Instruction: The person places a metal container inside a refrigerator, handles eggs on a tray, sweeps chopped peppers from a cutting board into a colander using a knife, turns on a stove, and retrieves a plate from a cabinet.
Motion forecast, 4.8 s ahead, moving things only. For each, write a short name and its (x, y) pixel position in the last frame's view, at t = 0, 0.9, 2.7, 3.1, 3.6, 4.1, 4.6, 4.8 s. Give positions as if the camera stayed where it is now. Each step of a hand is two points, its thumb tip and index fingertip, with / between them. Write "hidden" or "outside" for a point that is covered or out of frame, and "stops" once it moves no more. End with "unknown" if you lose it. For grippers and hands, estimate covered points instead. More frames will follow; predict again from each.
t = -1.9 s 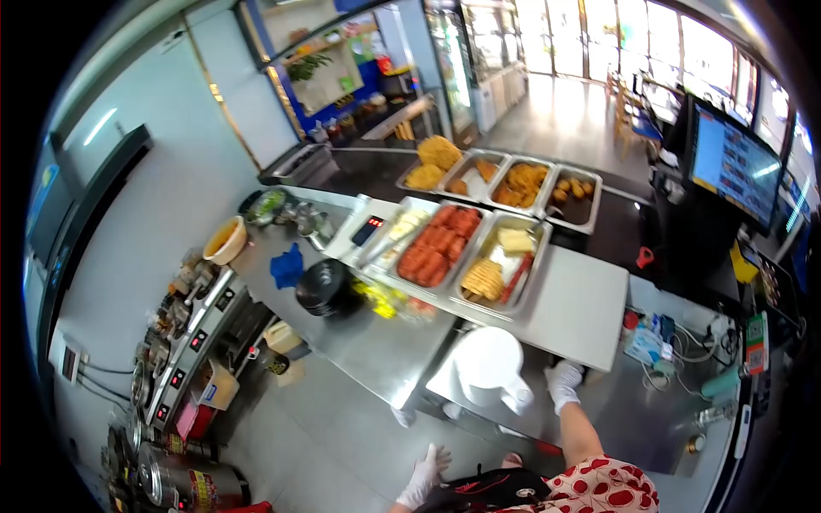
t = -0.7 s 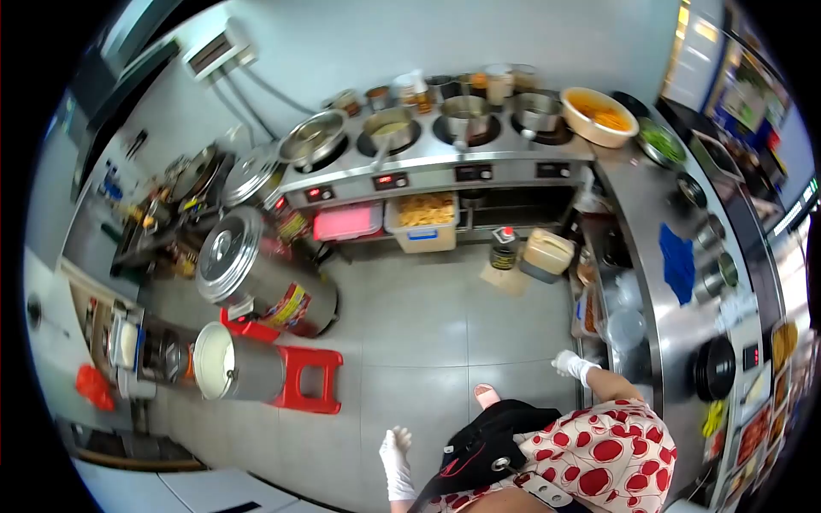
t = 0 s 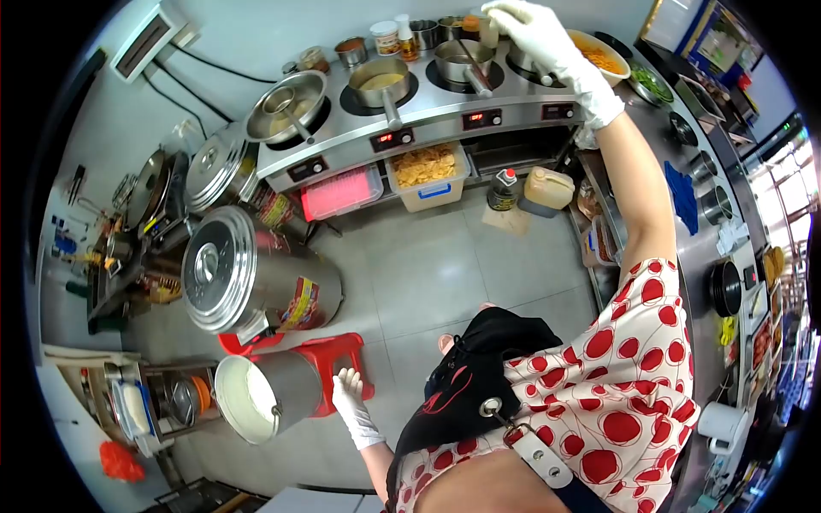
left hand: (332, 378)/(344, 369) (291, 296)/(300, 293) (264, 217)/(270, 216) (282, 241)/(286, 235) (297, 436)/(309, 422) outside outside outside

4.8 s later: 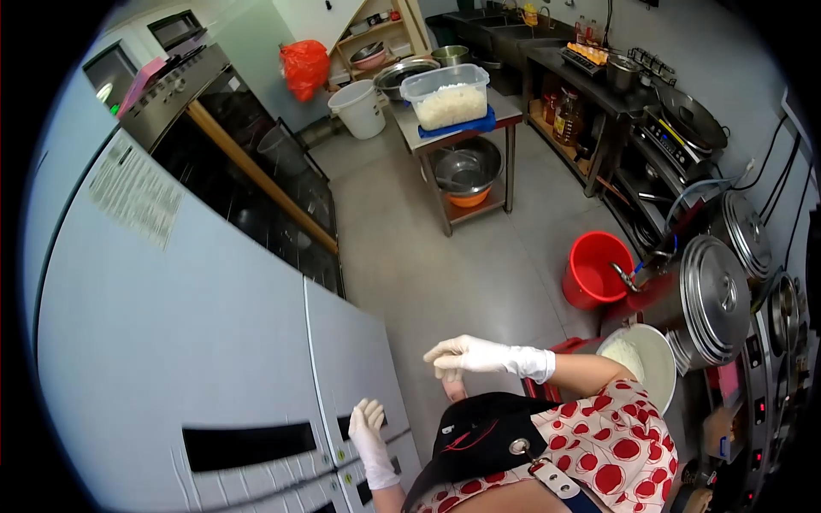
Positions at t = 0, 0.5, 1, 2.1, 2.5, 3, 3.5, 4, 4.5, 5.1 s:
left hand: (353, 407)/(365, 399) (371, 192)/(376, 193) (394, 101)/(394, 101) (399, 85)/(405, 88) (406, 71)/(410, 75) (406, 73)/(409, 77) (398, 81)/(403, 85) (414, 68)/(416, 72) (405, 80)/(410, 83) (400, 83)/(404, 89)
right hand: (438, 363)/(427, 360) (487, 184)/(488, 186) (500, 79)/(502, 82) (475, 54)/(474, 58) (486, 55)/(485, 59) (486, 61)/(484, 65) (473, 54)/(474, 57) (496, 64)/(494, 68) (480, 55)/(480, 59) (471, 70)/(472, 74)

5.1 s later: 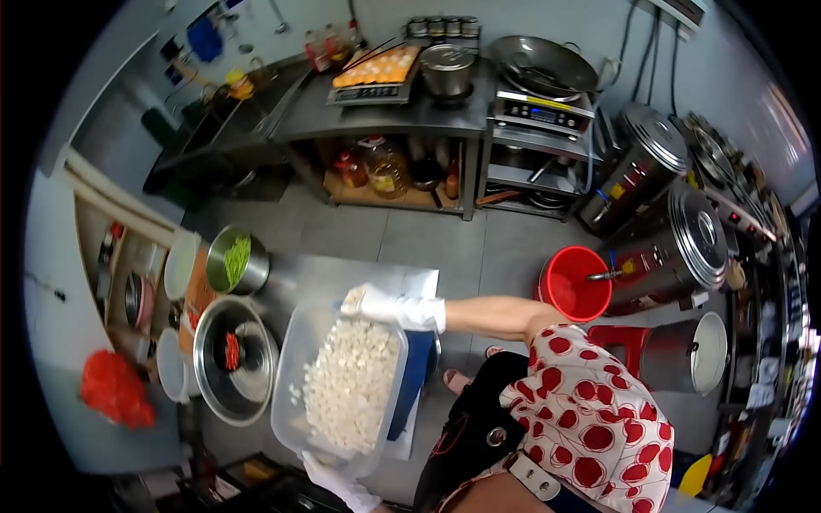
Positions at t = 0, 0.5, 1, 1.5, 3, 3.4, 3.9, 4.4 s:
round metal container with mesh lid: (448, 69) (448, 69) (448, 69) (448, 69) (437, 92) (419, 98) (437, 215) (559, 457)
left hand: (302, 452)/(308, 441) (269, 438)/(254, 451) (363, 190)/(350, 187) (411, 107)/(410, 108) (397, 93)/(406, 92) (390, 109)/(388, 108) (474, 259)/(447, 265) (619, 473)/(591, 483)
right hand: (341, 310)/(346, 313) (438, 222)/(440, 230) (491, 123)/(484, 127) (467, 98)/(464, 102) (460, 96)/(453, 102) (444, 104)/(433, 104) (434, 198)/(428, 212) (506, 413)/(505, 421)

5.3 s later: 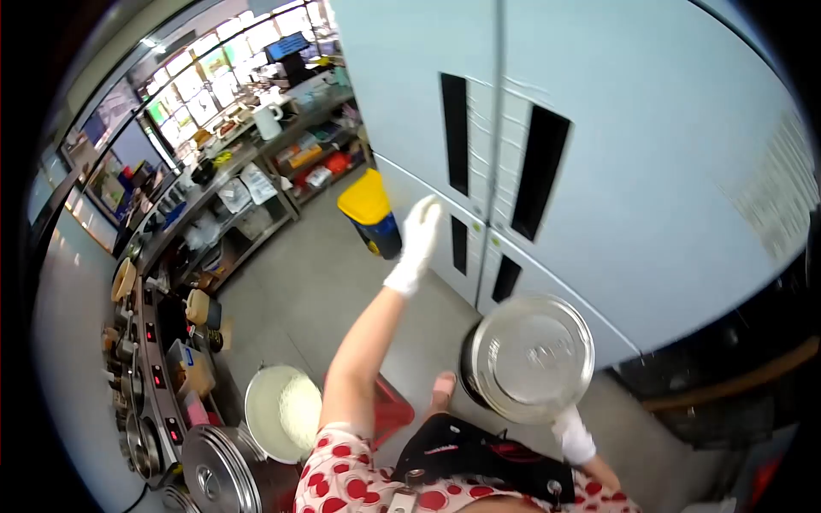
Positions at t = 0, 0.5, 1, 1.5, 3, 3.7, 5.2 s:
round metal container with mesh lid: (530, 359) (527, 308) (463, 240) (436, 196) (453, 396) (367, 429) (623, 330)
pale blue refrigerator door with black handle: (417, 103) (422, 95) (299, 114) (282, 123) (312, 122) stops
pale blue refrigerator door with black handle and paper label: (648, 167) (648, 167) (648, 167) (648, 167) (632, 166) (737, 329) (766, 370)
left hand: (438, 214)/(435, 203) (470, 141)/(470, 147) (318, 210)/(325, 205) (269, 237)/(273, 236) (478, 249)/(474, 252) outside (582, 180)/(570, 204)
right hand: (556, 387)/(551, 379) (534, 337)/(531, 332) (483, 255)/(476, 257) (449, 226)/(446, 222) (472, 422)/(469, 411) (398, 471)/(397, 460) (624, 358)/(617, 352)

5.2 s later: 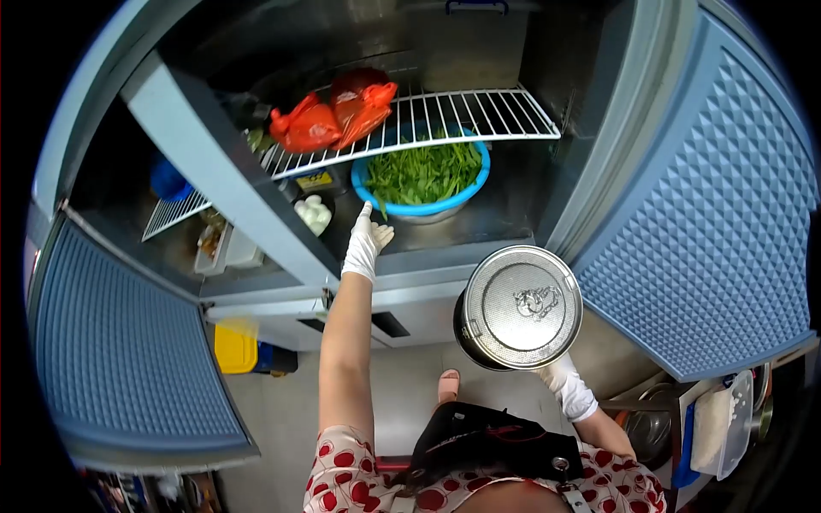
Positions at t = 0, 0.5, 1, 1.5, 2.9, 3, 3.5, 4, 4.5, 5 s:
round metal container with mesh lid: (520, 308) (516, 268) (510, 249) (490, 190) (491, 162) (491, 162) (491, 162) hidden hidden hidden
pale blue refrigerator door with black handle: (135, 353) (135, 353) (135, 353) (135, 353) (147, 338) (160, 328) (179, 407) outside stops
pale blue refrigerator door with black handle and paper label: (699, 218) (699, 218) (699, 218) (699, 218) (730, 286) (711, 271) (717, 327) (698, 469) (593, 456) (445, 285)
blue colander of leafy greens: (421, 172) (422, 168) (424, 140) (417, 146) (404, 154) (404, 154) (404, 154) (404, 154) hidden hidden
left hand: (367, 201)/(376, 226) (391, 199)/(389, 198) (386, 154)/(387, 160) (366, 147)/(369, 155) (200, 404)/(201, 398) (209, 380)/(210, 372) unknown
right hand: (542, 330)/(531, 326) (530, 298)/(525, 291) (526, 276)/(516, 276) (498, 237)/(502, 224) (752, 442)/(764, 440) (755, 436)/(757, 430) unknown

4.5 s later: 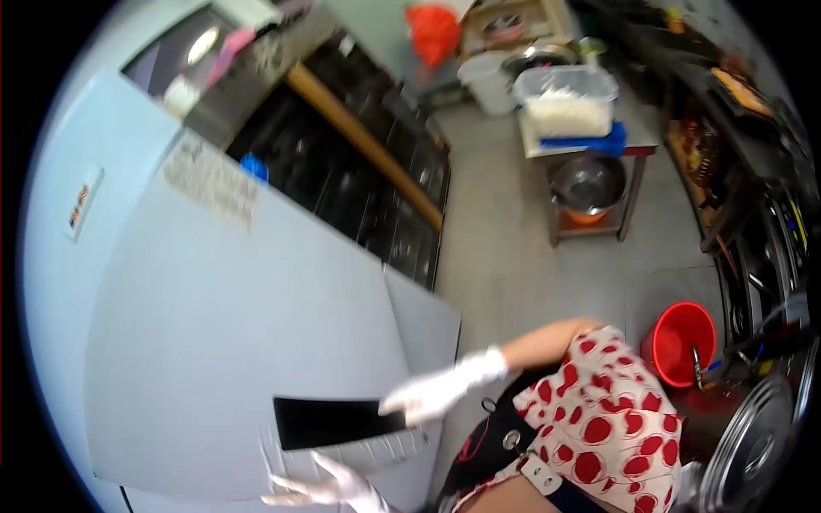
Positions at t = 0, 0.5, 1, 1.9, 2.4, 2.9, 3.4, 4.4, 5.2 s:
pale blue refrigerator door with black handle and paper label: (244, 321) (269, 351) (225, 353) hidden hidden hidden hidden hidden hidden
pair of long dark chopsticks: hidden hidden hidden (752, 70) (752, 70) (752, 70) (752, 70) (736, 45) (703, 40)
left hand: (310, 454)/(271, 475) (269, 446)/(243, 450) (312, 407)/(305, 414) (631, 119)/(636, 126) (697, 91)/(699, 96) (709, 77)/(710, 83) (696, 71)/(697, 76) (686, 55)/(688, 61) (694, 51)/(694, 55)
right hand: (410, 417)/(388, 408) (483, 302)/(486, 301) (529, 277)/(536, 275) (702, 248)/(703, 258) (766, 187)/(768, 195) (762, 84)/(761, 82) (748, 67)/(747, 67) (736, 47)/(736, 47) (753, 72)/(754, 70)

